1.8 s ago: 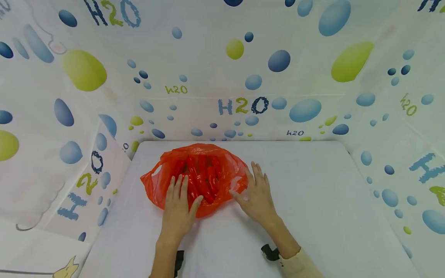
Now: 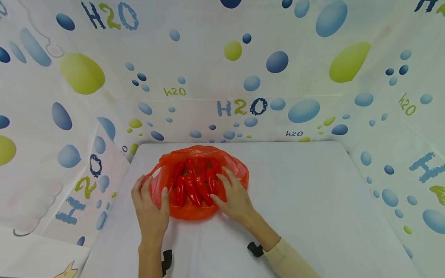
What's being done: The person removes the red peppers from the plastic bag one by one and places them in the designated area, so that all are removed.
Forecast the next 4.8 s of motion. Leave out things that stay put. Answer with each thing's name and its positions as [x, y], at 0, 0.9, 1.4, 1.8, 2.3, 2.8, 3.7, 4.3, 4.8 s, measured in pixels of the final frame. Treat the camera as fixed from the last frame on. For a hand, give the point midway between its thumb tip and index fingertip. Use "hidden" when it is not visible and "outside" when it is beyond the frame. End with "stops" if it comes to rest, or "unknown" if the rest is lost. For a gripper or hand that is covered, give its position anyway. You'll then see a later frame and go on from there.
left hand: [154, 183] [143, 181] [142, 178] [146, 182] [149, 184] stops

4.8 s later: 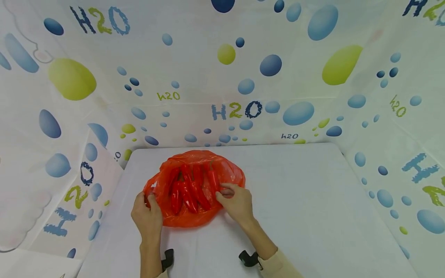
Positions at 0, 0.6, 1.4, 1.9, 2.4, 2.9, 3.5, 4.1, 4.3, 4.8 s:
red pepper: [214, 181] [224, 178] [239, 177] [247, 175] [253, 173] [258, 173] [262, 173] [264, 173] stops
right hand: [213, 188] [222, 185] [236, 180] [244, 176] [250, 175] [255, 175] [260, 174] [262, 174] [262, 173] [266, 173]

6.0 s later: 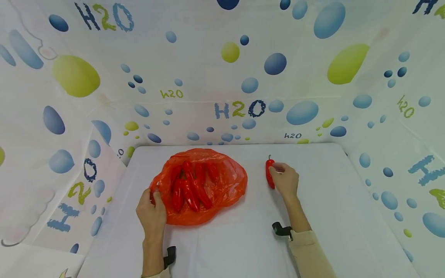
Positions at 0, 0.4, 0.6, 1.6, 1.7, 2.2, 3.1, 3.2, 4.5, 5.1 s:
red pepper: [202, 194] [202, 194] [202, 194] [202, 194] [202, 194] [202, 194] [201, 193] [201, 193] [199, 190] [198, 184]
right hand: [267, 165] [257, 164] [253, 164] [221, 178] [219, 179] [206, 187] [199, 193] [198, 195] [201, 195] [201, 191]

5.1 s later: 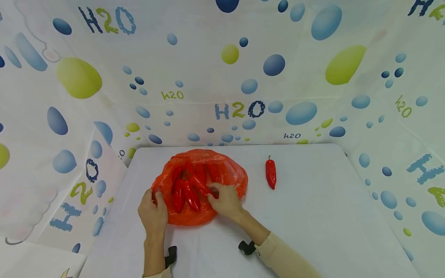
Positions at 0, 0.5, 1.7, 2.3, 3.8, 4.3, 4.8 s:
red pepper: [199, 184] [202, 183] [224, 176] [244, 167] [264, 172] [269, 172] [270, 173]
right hand: [202, 191] [205, 189] [226, 181] [243, 174] [262, 177] [268, 177] [270, 177]

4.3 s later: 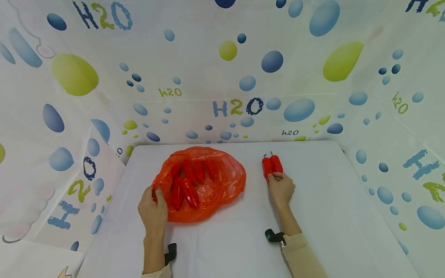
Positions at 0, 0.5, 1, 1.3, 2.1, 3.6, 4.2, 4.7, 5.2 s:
right hand: [266, 174] [268, 174] [273, 171] [270, 168] [242, 166] [196, 192] [189, 195] stops

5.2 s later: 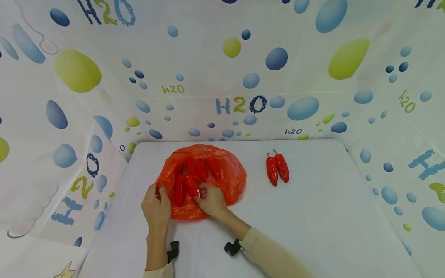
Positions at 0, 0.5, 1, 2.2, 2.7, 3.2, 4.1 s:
red pepper: [193, 188] [193, 187] [196, 183] [208, 177] [214, 174] [219, 171] [233, 163]
right hand: [191, 194] [192, 193] [195, 190] [206, 185] [211, 180] [216, 176] [230, 168]

